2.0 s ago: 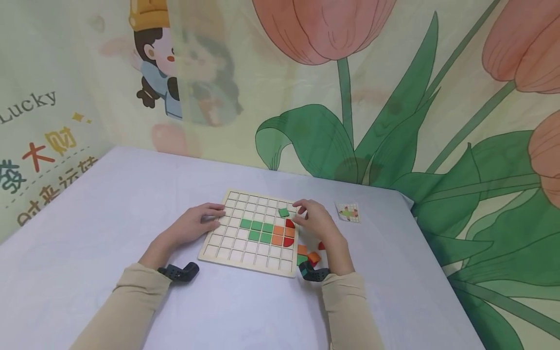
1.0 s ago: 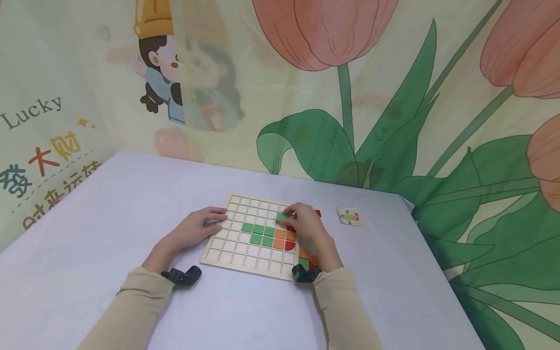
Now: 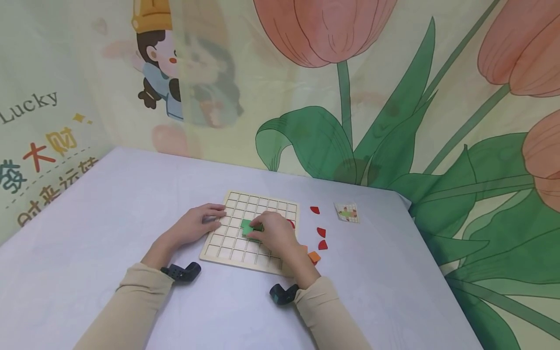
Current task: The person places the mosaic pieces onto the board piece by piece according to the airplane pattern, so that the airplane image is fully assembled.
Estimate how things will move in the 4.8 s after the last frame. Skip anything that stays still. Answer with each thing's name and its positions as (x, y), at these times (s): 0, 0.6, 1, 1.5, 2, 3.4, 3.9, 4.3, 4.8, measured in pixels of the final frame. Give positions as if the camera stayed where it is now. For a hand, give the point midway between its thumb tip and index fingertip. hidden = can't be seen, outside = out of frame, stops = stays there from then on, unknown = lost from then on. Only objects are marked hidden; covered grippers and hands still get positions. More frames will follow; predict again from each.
right hand: (246, 232) (244, 235) (243, 235) (242, 234) (243, 234) (280, 226) (299, 247) (302, 255) (305, 259)

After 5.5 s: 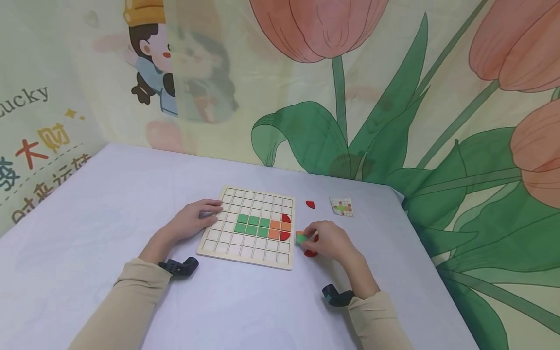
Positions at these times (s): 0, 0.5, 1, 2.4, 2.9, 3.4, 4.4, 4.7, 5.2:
green square tile: (302, 239) (285, 233) (252, 226) (229, 226) stops
red quarter-circle tile: (317, 226) (317, 226) (317, 226) (317, 226) (317, 226) (317, 226) (316, 222) (307, 217) (303, 215)
right hand: (301, 243) (284, 236) (253, 228) (229, 228) (229, 230) (239, 228) (312, 225) (303, 221) (297, 219)

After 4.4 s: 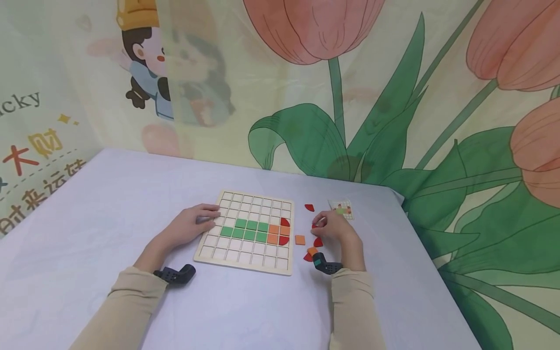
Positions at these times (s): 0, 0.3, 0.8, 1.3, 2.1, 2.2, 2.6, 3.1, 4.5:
red quarter-circle tile: (315, 226) (306, 221) (301, 219) (285, 205) (237, 213) (235, 215) (231, 218) (229, 220) (228, 222)
right hand: (311, 228) (302, 224) (295, 222) (279, 208) (233, 213) (231, 215) (228, 218) stops

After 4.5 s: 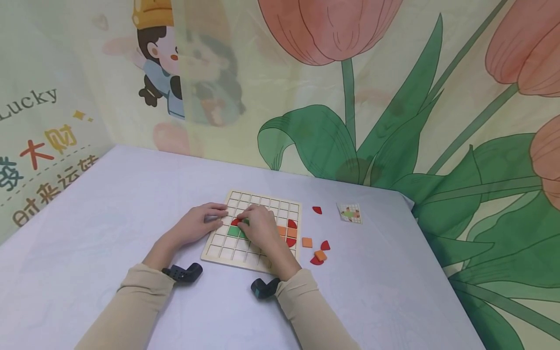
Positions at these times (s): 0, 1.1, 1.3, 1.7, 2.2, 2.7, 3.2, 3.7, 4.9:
red quarter-circle tile: (318, 210) (318, 210) (318, 210) (318, 210) (317, 208) (315, 208) (292, 194) (248, 206) (224, 230)
right hand: (235, 221) (245, 212) (264, 200) (312, 203) (312, 209) (311, 209) (287, 195) (245, 208) (222, 232)

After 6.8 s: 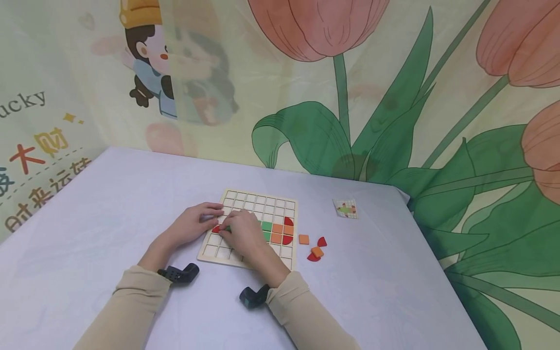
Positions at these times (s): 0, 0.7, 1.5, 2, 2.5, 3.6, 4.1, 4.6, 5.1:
orange square tile: (304, 239) (304, 239) (304, 239) (303, 233) (304, 226) (299, 203) (267, 204) (259, 210) (258, 213)
right hand: (217, 231) (245, 221) (303, 233) (302, 234) (300, 225) (297, 201) (267, 203) (259, 210) (258, 212)

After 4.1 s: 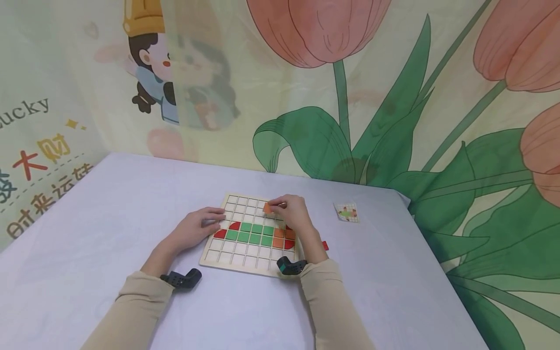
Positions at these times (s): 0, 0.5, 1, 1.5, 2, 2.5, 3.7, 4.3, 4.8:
orange square tile: (269, 208) (261, 214) (259, 217) stops
red quarter-circle tile: (326, 246) (326, 246) (326, 246) (326, 246) (326, 246) (326, 246) (326, 246) (322, 245) (311, 233)
right hand: (268, 207) (260, 214) (259, 216) (258, 217) (257, 219) (257, 219) (285, 215) (317, 247) (308, 235)

